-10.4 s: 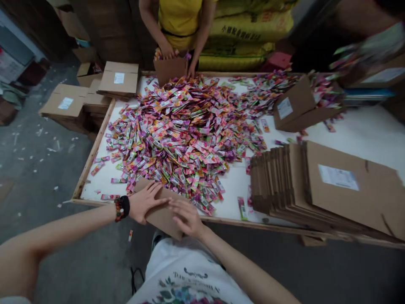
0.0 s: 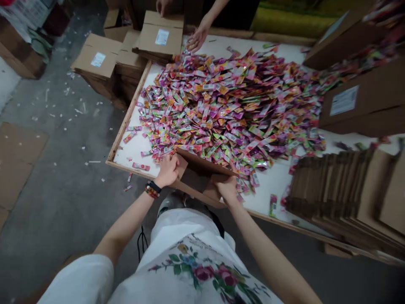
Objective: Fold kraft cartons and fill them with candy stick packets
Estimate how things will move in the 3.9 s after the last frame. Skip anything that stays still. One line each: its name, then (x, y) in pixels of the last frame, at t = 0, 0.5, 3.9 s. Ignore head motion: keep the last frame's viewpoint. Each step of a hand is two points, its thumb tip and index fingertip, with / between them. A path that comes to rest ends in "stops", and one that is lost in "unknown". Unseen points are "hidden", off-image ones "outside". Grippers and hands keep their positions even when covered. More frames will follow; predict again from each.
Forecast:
kraft carton with white label: (201, 177) (191, 179) hidden
left hand: (173, 167)/(175, 164) (176, 164)/(172, 150) unknown
right hand: (210, 178)/(217, 165) (203, 203)/(195, 175) (190, 126)/(179, 113)

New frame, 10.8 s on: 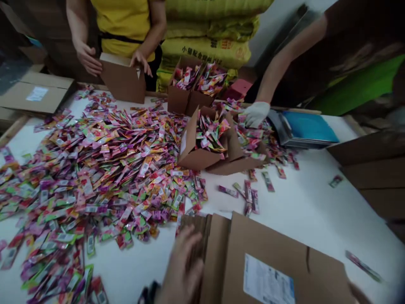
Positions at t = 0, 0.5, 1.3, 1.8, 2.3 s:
left hand: (196, 249)/(197, 228) outside/(220, 280) outside outside outside

